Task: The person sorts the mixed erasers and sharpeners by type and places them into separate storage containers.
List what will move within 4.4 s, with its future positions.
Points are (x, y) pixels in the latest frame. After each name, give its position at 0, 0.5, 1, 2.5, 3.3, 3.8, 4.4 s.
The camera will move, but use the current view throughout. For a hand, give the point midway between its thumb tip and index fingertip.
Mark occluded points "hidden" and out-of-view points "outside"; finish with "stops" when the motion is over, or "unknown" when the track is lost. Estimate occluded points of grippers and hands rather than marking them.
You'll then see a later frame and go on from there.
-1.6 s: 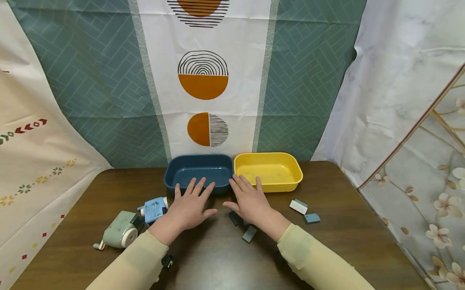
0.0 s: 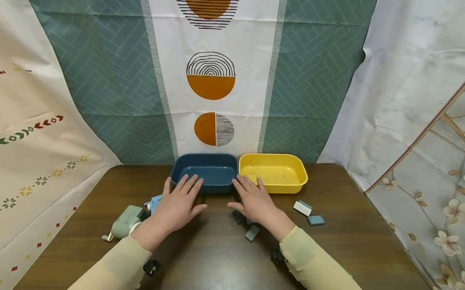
left hand: (201, 194) (184, 197) (167, 206) (156, 211) stops

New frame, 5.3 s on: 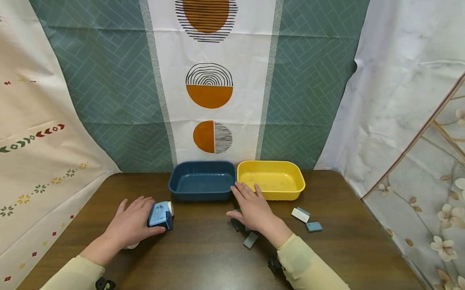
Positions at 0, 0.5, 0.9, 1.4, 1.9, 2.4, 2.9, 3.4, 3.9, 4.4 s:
blue crank pencil sharpener: (161, 215) (163, 217) (165, 215) (167, 213) (169, 209) (173, 200) (180, 190) (189, 178) (197, 170) (204, 167)
left hand: (158, 216) (160, 219) (161, 218) (164, 215) (166, 210) (170, 202) (176, 191) (185, 180) (193, 172) (199, 169)

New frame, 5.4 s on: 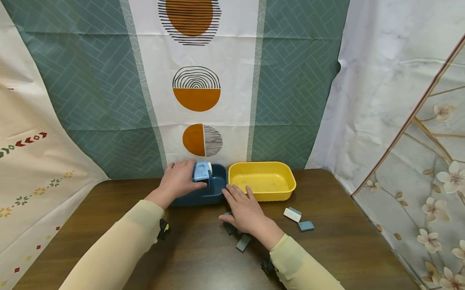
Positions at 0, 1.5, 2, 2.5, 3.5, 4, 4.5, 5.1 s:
blue crank pencil sharpener: (202, 172) (212, 178) (213, 181) (208, 183) stops
left hand: (198, 174) (208, 181) (209, 181) (208, 179) (193, 180) (182, 184) (168, 191) (157, 200)

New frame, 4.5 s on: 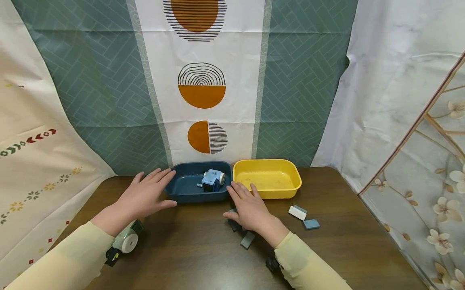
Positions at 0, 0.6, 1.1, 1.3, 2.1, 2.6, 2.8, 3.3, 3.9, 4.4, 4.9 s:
left hand: (173, 188) (162, 196) (155, 203) (153, 206) (145, 215) (139, 223) (137, 226) (136, 230) (131, 235) (128, 237) (128, 237)

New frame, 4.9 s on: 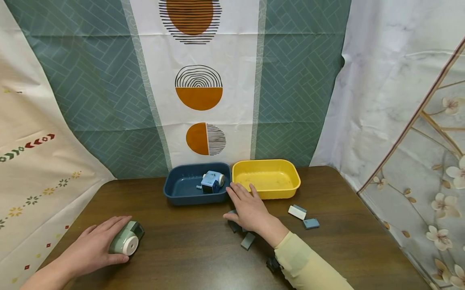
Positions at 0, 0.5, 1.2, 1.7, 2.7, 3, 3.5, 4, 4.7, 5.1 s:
green crank pencil sharpener: (126, 238) (127, 237) (130, 236) (134, 232) (144, 220) (148, 216) (154, 207) (160, 199) (169, 189) (178, 184)
left hand: (128, 240) (128, 239) (131, 238) (134, 234) (143, 220) (147, 216) (153, 208) (159, 199) (169, 189) (176, 184)

